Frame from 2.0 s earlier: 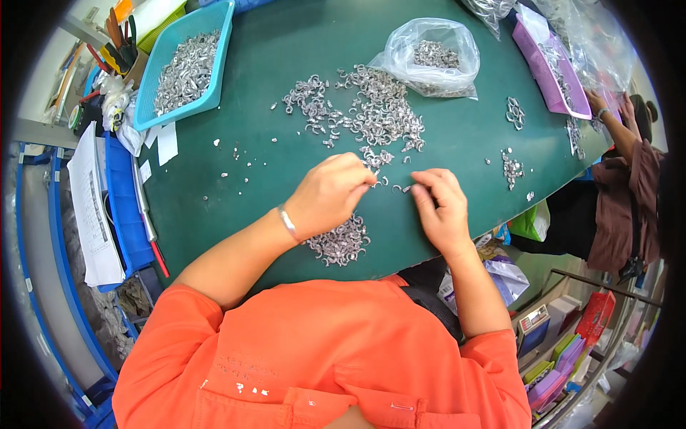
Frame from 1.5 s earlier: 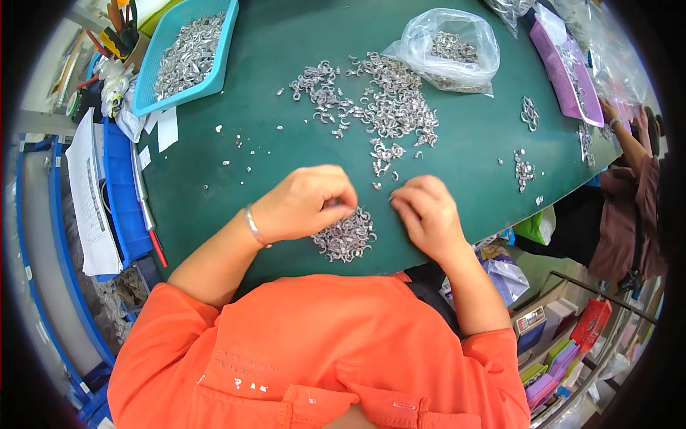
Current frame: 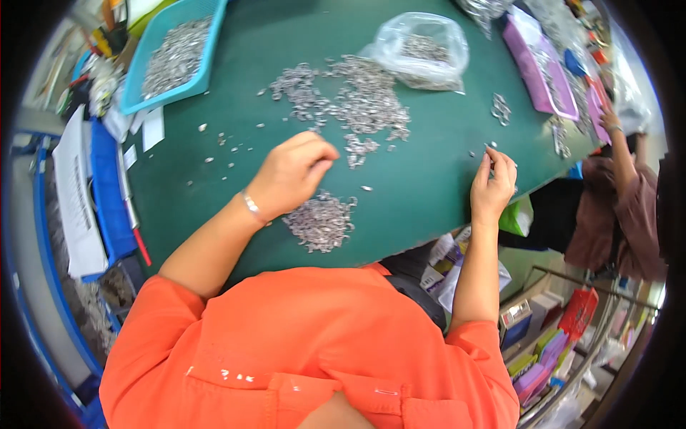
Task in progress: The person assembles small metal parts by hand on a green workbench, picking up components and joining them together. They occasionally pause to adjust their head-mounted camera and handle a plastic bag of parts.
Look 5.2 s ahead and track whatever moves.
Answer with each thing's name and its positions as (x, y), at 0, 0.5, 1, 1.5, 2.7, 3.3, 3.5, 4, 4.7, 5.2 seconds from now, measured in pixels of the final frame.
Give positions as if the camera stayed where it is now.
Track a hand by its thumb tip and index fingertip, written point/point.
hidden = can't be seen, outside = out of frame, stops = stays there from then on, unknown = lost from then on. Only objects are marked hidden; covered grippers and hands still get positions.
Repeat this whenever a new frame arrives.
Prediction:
left hand: (328, 163)/(333, 157) (346, 171)/(352, 160) (328, 173)/(329, 164) (325, 179)/(331, 174) (342, 170)/(345, 161) (351, 185)/(351, 173) (338, 180)/(340, 175) (346, 183)/(351, 176) (341, 173)/(343, 167) (354, 172)/(351, 162)
right hand: (481, 156)/(484, 150) (493, 161)/(495, 153) (382, 171)/(383, 164) (378, 183)/(368, 161) (382, 184)/(384, 176) (371, 178)/(372, 171) (379, 178)/(380, 174) (366, 195)/(366, 191) (366, 192)/(367, 187) (375, 176)/(377, 173)

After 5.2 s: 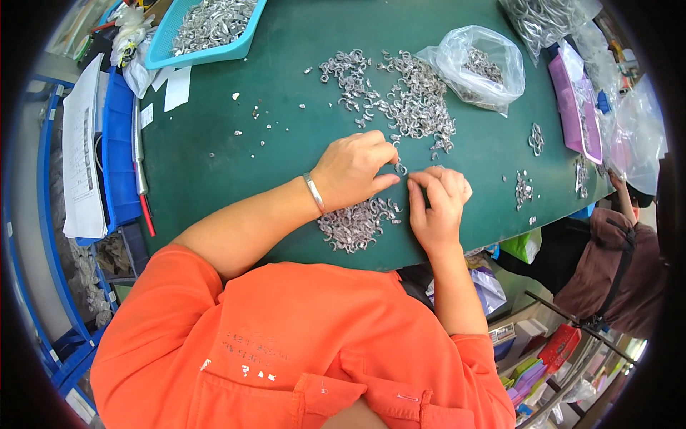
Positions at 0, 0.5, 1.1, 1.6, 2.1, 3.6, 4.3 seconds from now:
left hand: (391, 173)/(390, 163) (380, 186)/(385, 181) (380, 171)/(386, 163) (321, 71)/(318, 66) (233, 23)/(234, 18) (373, 161)/(380, 153) (390, 153)/(398, 150)
right hand: (410, 182)/(414, 180) (397, 192)/(400, 188) (397, 176)/(399, 165) (382, 165)/(386, 153) (386, 155)/(384, 147) (561, 398)/(561, 392) (436, 193)/(439, 184)

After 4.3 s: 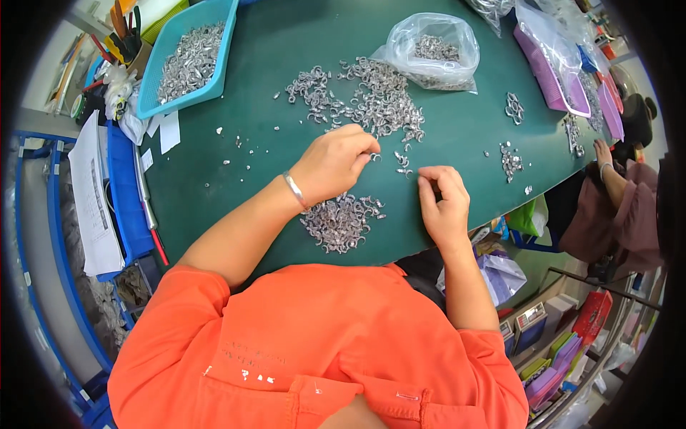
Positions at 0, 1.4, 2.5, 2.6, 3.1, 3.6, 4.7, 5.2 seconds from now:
left hand: (365, 154)/(372, 150) (389, 161)/(389, 159) (366, 166)/(369, 159) (361, 171)/(365, 166) (355, 160)/(358, 156) (387, 180)/(390, 166) (328, 138)/(323, 134) (343, 159)/(345, 153)
right hand: (419, 182)/(420, 173) (409, 179)/(409, 173) (384, 173)/(385, 167) (386, 164)/(385, 158) (396, 168)/(398, 158) (397, 178)/(407, 157) (390, 166)/(384, 156) (404, 157)/(404, 151)

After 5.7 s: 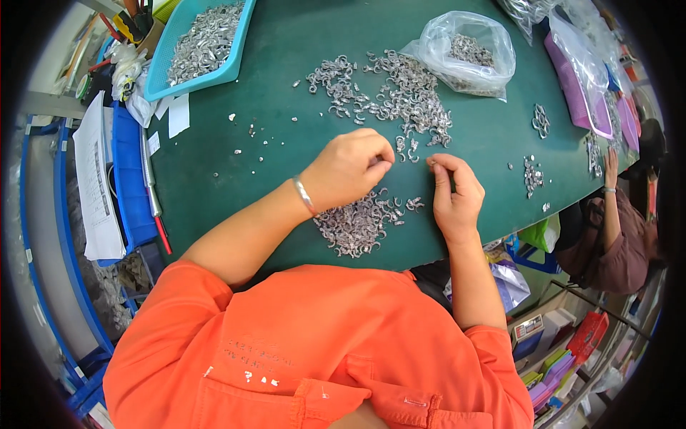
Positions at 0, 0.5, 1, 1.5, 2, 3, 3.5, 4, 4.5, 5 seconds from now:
left hand: (384, 163)/(388, 157) (366, 184)/(372, 179) (380, 169)/(384, 147) (192, 52)/(195, 36) (395, 162)/(396, 157) (371, 179)/(375, 173) (393, 154)/(393, 143) (396, 177)/(400, 169) (392, 143)/(396, 135) (399, 159)/(411, 148)
right hand: (435, 165)/(435, 155) (422, 176)/(420, 169) (408, 168)/(414, 164) (425, 168)/(408, 146) (423, 169)/(425, 166) (407, 164)/(408, 157) (428, 167)/(432, 162) (420, 180)/(415, 170) (425, 166)/(429, 156) (432, 165)/(433, 156)

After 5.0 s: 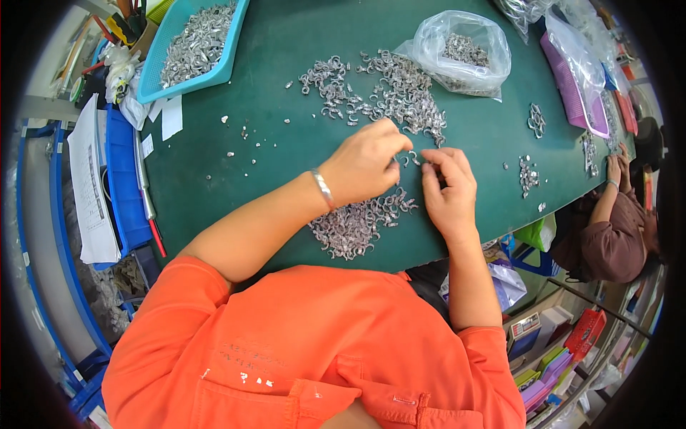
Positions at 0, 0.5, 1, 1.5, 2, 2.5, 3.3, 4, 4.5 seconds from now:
handful of small metal parts: hidden hidden hidden hidden hidden (367, 188) hidden hidden (334, 155)
left hand: (393, 160)/(406, 149) (379, 180)/(397, 178) (364, 169)/(378, 168) (381, 172)/(382, 163) (368, 163)/(374, 156) (372, 187)/(377, 186) (351, 139)/(369, 124) (366, 146)/(365, 138) (345, 159)/(351, 150)
right hand: (427, 166)/(428, 156) (417, 193)/(406, 178) (439, 168)/(429, 152) (408, 186)/(411, 179) (406, 186)/(407, 183) (423, 167)/(414, 152) (417, 165)/(400, 148) (404, 163)/(404, 157) (380, 189)/(377, 182)

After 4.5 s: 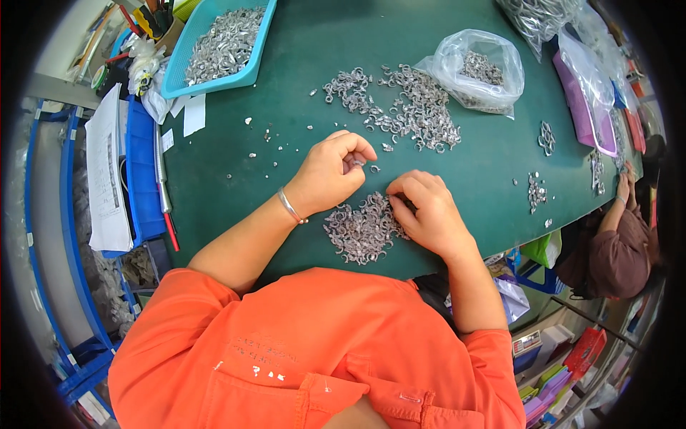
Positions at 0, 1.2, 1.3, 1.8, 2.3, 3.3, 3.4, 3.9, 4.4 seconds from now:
left hand: (363, 168)/(369, 160) (377, 153)/(389, 130) (379, 156)/(390, 131) (391, 161)/(402, 147) (396, 197)/(401, 186) (380, 148)/(379, 126) (378, 150)/(377, 132) (368, 158)/(368, 152) (363, 153)/(370, 150)
right hand: (394, 198)/(392, 191) (419, 165)/(404, 142) (430, 167)/(413, 144) (434, 174)/(439, 164) (425, 178)/(427, 171) (420, 184)/(404, 166) (414, 170)/(402, 147) (405, 161)/(404, 155) (403, 166)/(404, 160)

